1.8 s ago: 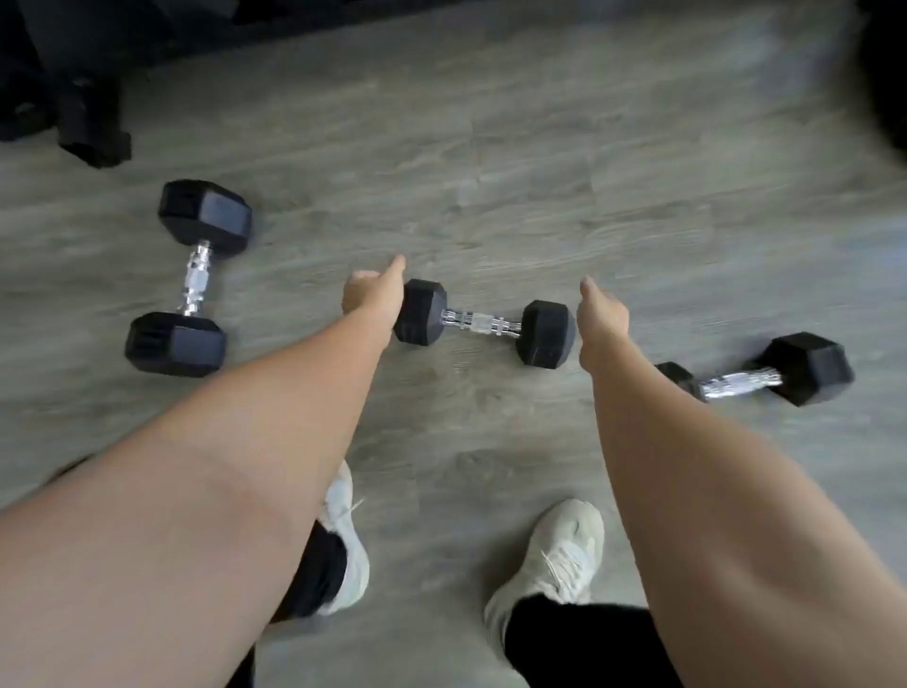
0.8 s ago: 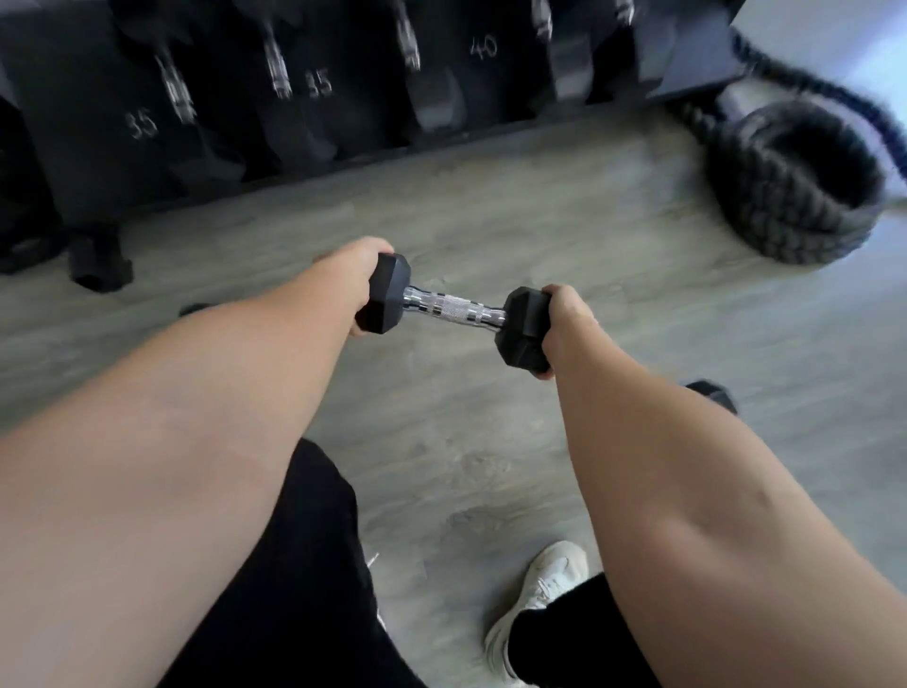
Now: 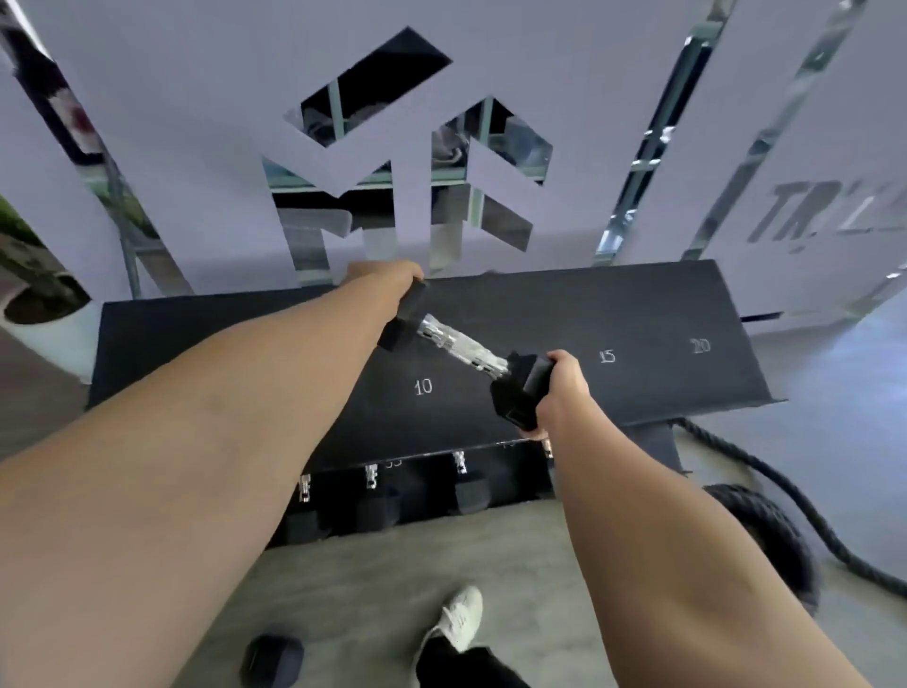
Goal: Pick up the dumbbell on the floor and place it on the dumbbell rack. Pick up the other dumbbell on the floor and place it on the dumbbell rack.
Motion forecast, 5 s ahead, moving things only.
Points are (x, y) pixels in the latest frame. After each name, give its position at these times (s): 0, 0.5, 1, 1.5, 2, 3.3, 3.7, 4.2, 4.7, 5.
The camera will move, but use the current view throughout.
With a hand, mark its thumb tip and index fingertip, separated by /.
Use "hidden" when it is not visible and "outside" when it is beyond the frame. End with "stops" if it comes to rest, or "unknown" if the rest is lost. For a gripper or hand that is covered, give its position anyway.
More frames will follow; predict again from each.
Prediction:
small black hex dumbbell: (463, 348) (490, 314) (502, 346) (512, 366) stops
left hand: (429, 278)/(403, 285) (495, 258)/(467, 257) (511, 294)/(484, 290) (533, 258)/(517, 265) (722, 156)/(709, 167) outside outside outside outside outside
right hand: (539, 354)/(534, 370) (534, 347)/(527, 365) (542, 375)/(536, 386) (588, 328)/(587, 329) (786, 215)/(789, 221) outside outside outside outside outside

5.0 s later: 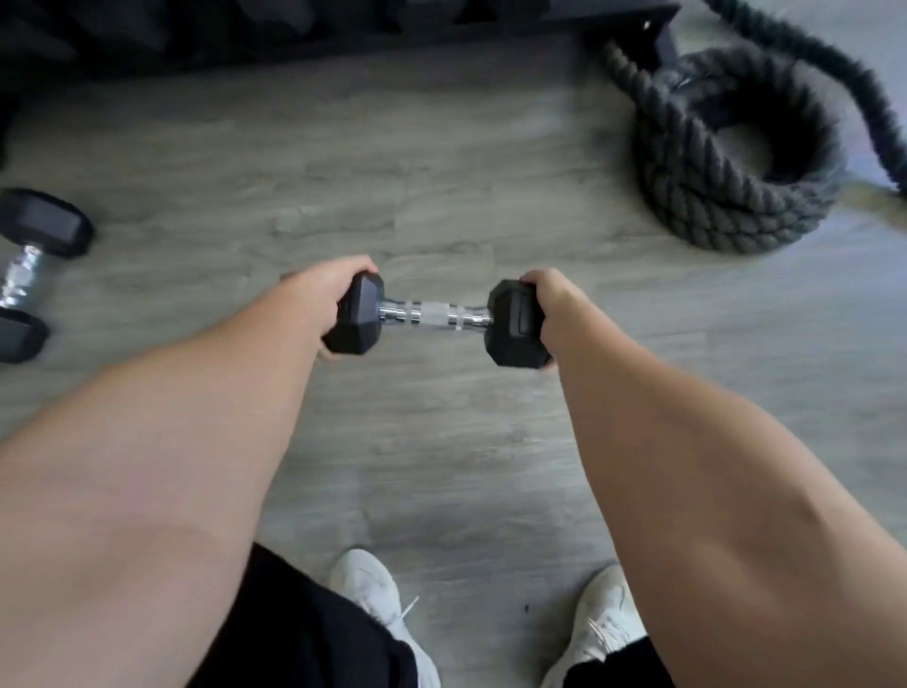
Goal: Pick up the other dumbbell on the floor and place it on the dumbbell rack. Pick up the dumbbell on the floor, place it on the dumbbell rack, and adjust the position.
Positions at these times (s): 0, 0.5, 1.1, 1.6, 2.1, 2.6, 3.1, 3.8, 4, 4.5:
small black hex dumbbell: (435, 315) hidden hidden outside outside outside outside stops

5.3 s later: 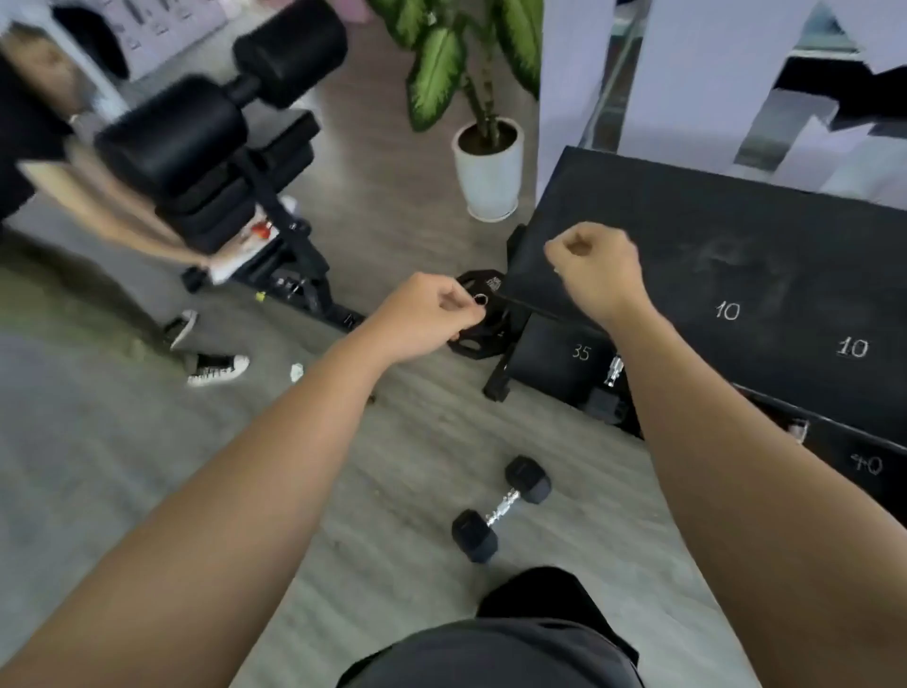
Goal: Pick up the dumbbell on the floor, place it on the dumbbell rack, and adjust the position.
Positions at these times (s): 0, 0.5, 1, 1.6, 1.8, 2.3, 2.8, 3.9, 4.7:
large black hex dumbbell: (502, 508) (502, 508) (502, 508) (502, 508) (502, 508) (502, 510) (503, 509) (498, 497) (540, 376)
left hand: (486, 306)/(480, 314) (578, 238)/(588, 211) (584, 425)/(632, 399) (552, 491)/(567, 477) (541, 495)/(550, 480) (542, 494)/(539, 487) (540, 492)/(534, 489) (532, 473)/(529, 472) (564, 340)/(555, 338)
right hand: (551, 247)/(545, 259) (654, 224)/(694, 195) (621, 484)/(677, 503) (525, 538)/(531, 552) (514, 546)/(514, 554) (487, 555)/(489, 556) (483, 554)/(482, 551) (485, 542)/(484, 540) (547, 421)/(544, 417)

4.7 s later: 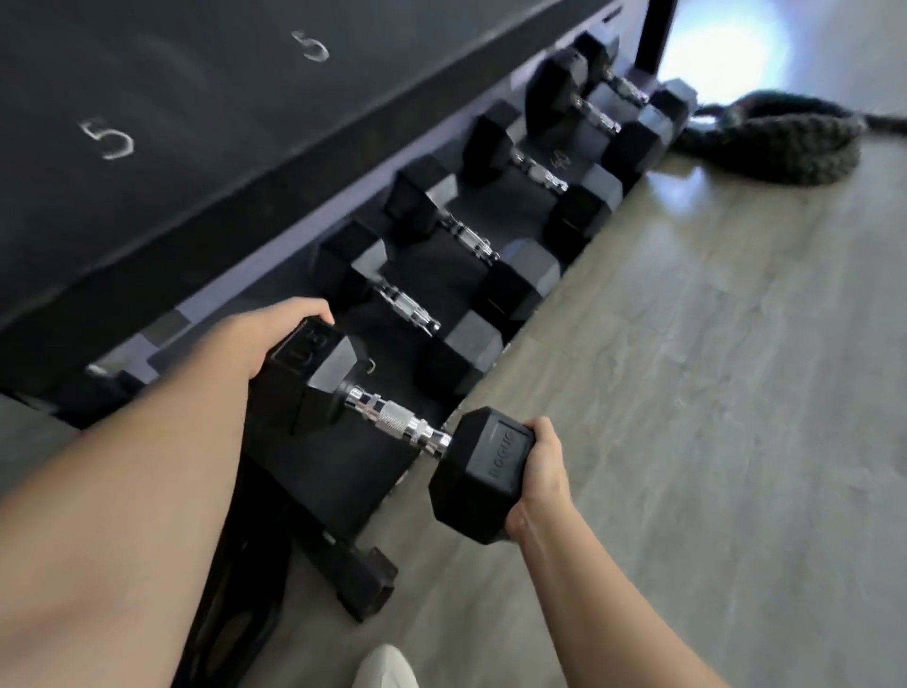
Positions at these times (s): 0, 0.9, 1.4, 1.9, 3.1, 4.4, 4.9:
large black hex dumbbell: (397, 421) (349, 407) (350, 402) (317, 385) (312, 388) (307, 370) (307, 370)
left hand: (338, 325)/(322, 343) (268, 327)/(265, 345) (286, 353)/(250, 349) (257, 317)/(233, 309) (248, 307)/(237, 299) (434, 260)/(428, 249) outside
right hand: (514, 424)/(498, 435) (457, 409)/(446, 418) (472, 419)/(455, 399) (433, 415)/(421, 395) (369, 408)/(363, 401) (502, 299)/(489, 298) outside

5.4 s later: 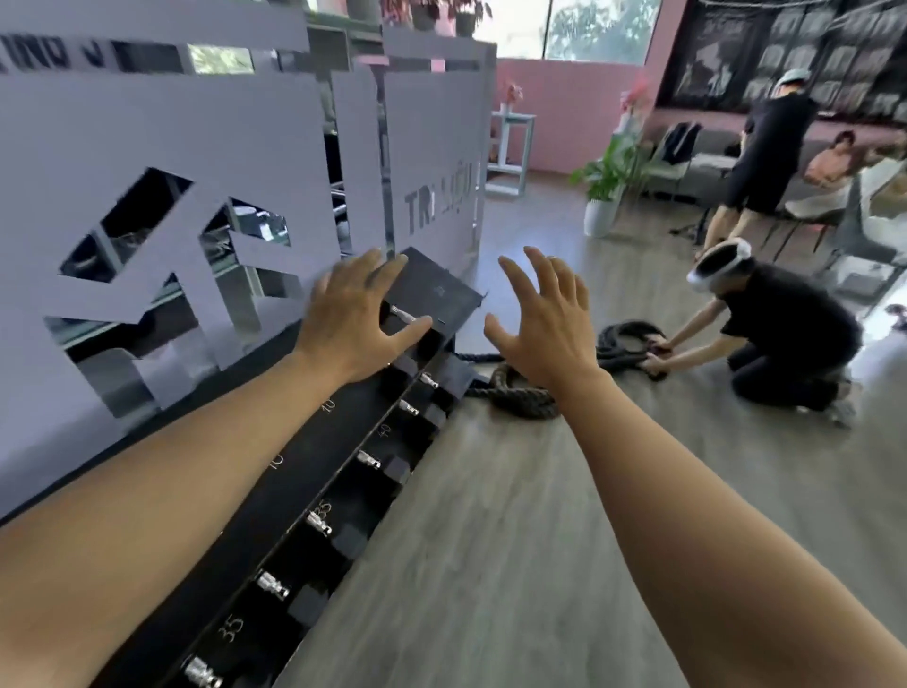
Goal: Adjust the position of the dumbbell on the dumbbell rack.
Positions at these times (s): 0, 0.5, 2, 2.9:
left hand: (426, 316)/(399, 257) (356, 251)/(327, 225) (351, 317)/(336, 323) (387, 287)/(366, 286)
right hand: (489, 314)/(505, 259) (409, 250)/(416, 220) (393, 357)/(395, 363) (418, 305)/(416, 307)

